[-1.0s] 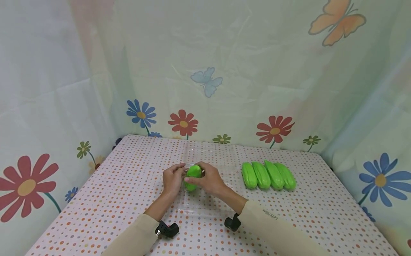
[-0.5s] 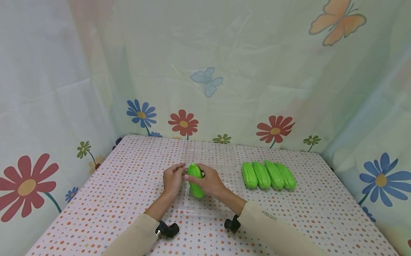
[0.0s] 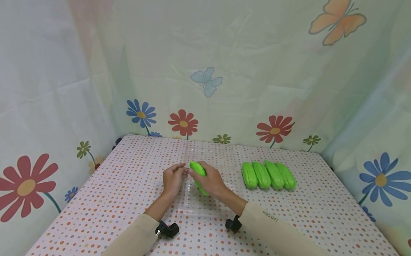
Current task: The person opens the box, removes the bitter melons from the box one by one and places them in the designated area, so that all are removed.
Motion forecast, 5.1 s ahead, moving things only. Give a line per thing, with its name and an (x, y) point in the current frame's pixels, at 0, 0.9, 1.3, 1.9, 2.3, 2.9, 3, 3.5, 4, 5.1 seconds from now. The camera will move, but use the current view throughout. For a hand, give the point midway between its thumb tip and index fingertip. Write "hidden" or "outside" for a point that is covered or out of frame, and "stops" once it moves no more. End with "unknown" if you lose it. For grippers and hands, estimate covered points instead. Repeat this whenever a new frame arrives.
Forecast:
green bitter melon: (200, 177) (219, 167) (231, 162) (256, 154) (270, 152) (293, 150) (295, 150) (298, 156) (296, 159) (296, 164)
right hand: (199, 167) (221, 161) (236, 158) (261, 149) (275, 151) (297, 152) (299, 152) (305, 155) (306, 158) (306, 163)

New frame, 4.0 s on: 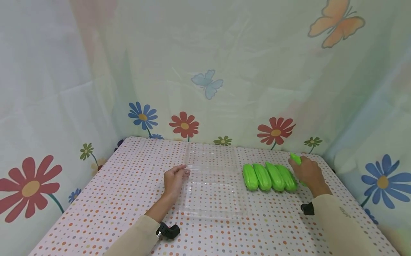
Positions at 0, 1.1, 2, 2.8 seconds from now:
green bitter melon: (297, 161) (297, 165) (294, 167) (291, 170)

